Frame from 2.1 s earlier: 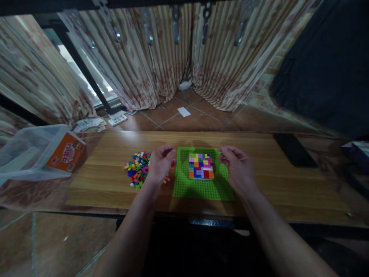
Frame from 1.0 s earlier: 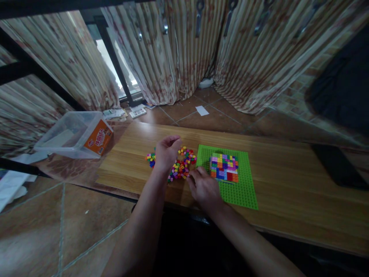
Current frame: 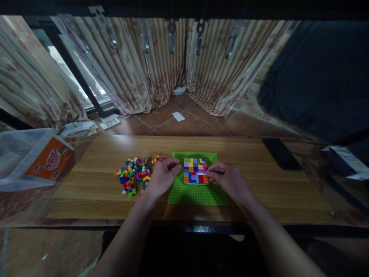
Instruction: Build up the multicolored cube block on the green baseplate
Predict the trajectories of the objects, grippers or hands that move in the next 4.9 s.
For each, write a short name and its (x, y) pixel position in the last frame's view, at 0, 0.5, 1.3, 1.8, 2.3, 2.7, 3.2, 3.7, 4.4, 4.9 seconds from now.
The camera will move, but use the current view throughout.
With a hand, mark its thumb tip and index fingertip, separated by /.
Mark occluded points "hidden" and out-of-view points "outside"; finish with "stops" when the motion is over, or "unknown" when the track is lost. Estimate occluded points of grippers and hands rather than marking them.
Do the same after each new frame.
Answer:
left hand: (182, 167)/(182, 164) (184, 168)/(186, 167) (187, 169)/(187, 167) (189, 168)/(184, 160) (204, 179)/(208, 175) (204, 178)/(208, 173) (204, 177)/(207, 173) (193, 167)/(195, 163) (194, 161)/(188, 153) (167, 161)/(173, 157)
right hand: (206, 172)/(207, 173) (207, 170)/(207, 170) (207, 168)/(206, 170) (207, 167)/(205, 167) (208, 166)/(205, 164) (209, 169)/(204, 166) (206, 169)/(204, 166) (210, 161)/(205, 165) (204, 162)/(207, 155) (213, 157)/(213, 152)

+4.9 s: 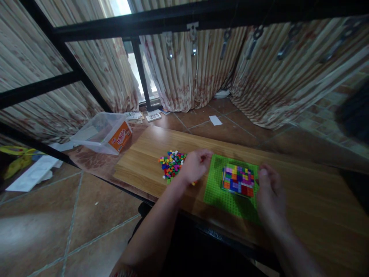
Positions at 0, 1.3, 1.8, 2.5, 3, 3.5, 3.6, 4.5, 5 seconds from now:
small yellow brick: hidden (225, 174) (226, 175) (232, 172) (227, 179) (194, 184) (194, 182) (198, 180) (198, 180)
left hand: (209, 160)/(215, 158) (223, 177)/(225, 180) (221, 176)/(224, 181) (234, 176)/(232, 177) (211, 171)/(207, 175) (182, 179)/(176, 180) (181, 177)/(176, 179) (180, 171)/(178, 174) (195, 173)/(194, 174)
right hand: (263, 170)/(261, 165) (263, 167)/(259, 165) (259, 169)/(255, 165) (237, 180)/(232, 173) (228, 182)/(223, 175) (196, 184)/(194, 185) (196, 183)/(194, 183) (200, 185)/(196, 188) (208, 180)/(201, 178)

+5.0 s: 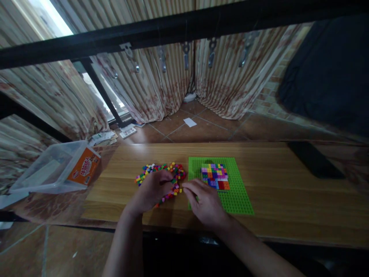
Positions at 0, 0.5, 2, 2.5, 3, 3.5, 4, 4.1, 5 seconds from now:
small green brick: hidden (192, 186) (207, 176) stops
left hand: (174, 185)/(173, 186) (196, 183)/(193, 188) (206, 177)/(205, 182) (205, 177)/(205, 181) (205, 178)/(205, 181) (192, 170)/(193, 174) (158, 158)/(157, 161) (151, 158)/(151, 160) (167, 191)/(167, 194)
right hand: (186, 189)/(180, 189) (196, 188)/(188, 184) (211, 176)/(211, 174) (210, 175)/(210, 173) (209, 176)/(209, 174) (221, 166)/(218, 166) (202, 184)/(198, 183) (193, 193)/(188, 191) (182, 197)/(177, 197)

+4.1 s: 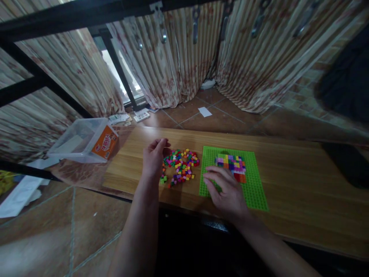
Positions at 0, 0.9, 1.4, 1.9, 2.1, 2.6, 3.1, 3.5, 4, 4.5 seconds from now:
small light purple brick: hidden hidden (187, 174) (213, 178) (217, 178) (227, 178) (242, 167) (252, 165) (243, 169) (238, 170)
left hand: (169, 139)/(168, 142) (179, 174)/(179, 177) (187, 177)/(186, 182) (218, 179)/(215, 181) (229, 174)/(224, 180) (233, 179)/(230, 174) (216, 166)/(215, 166) (218, 168)/(217, 168) stops
right hand: (207, 179)/(202, 177) (194, 182)/(189, 181) (199, 180)/(193, 176) (216, 179)/(213, 178) (222, 178)/(220, 177) (225, 180)/(223, 182) (246, 167)/(242, 169) (254, 165)/(251, 166) (246, 171)/(241, 172) (240, 171)/(238, 173)

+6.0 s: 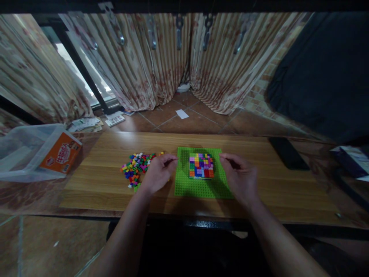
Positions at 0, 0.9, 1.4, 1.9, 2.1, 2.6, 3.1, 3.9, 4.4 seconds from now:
small pink brick: hidden hidden hidden hidden (182, 172) (187, 178) (212, 166) stops
left hand: (177, 162)/(180, 164) (148, 160)/(150, 159) (163, 161)/(164, 162) (170, 164)/(174, 166) (182, 173)/(182, 174) (194, 183)/(188, 179) (203, 185)/(204, 172) (207, 192)/(208, 171) (208, 194)/(210, 172)
right hand: (221, 159)/(217, 159) (175, 185)/(170, 187) (175, 186)/(171, 190) (180, 182)/(175, 185) (186, 178)/(181, 176) (189, 183)/(184, 183) (213, 169)/(211, 168) (210, 167)/(212, 165) (210, 165)/(211, 163)

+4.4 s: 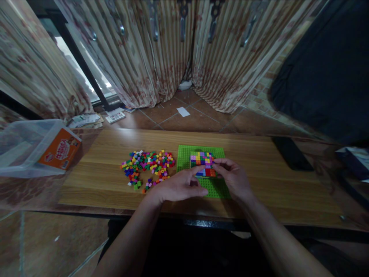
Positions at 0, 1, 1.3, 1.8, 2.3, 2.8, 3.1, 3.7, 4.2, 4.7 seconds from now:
small teal-green brick: hidden hidden hidden hidden hidden (186, 167) (197, 171) (217, 162) (214, 165) (215, 164)
left hand: (209, 193)/(211, 171) (188, 179)/(193, 169) (158, 162)/(160, 164) (158, 161)/(164, 162) (160, 161)/(163, 165) (185, 168)/(186, 171) (199, 170)/(197, 176) (197, 161)/(194, 172) (193, 163)/(193, 164) (192, 164)/(193, 165)
right hand: (212, 164)/(213, 162) (219, 158)/(220, 161) (219, 159)/(219, 162) (216, 160)/(216, 162) (216, 160)/(216, 162) (207, 166)/(204, 163) (201, 173)/(194, 168) (218, 163)/(216, 163) (215, 167)/(212, 167) (215, 166)/(214, 164)

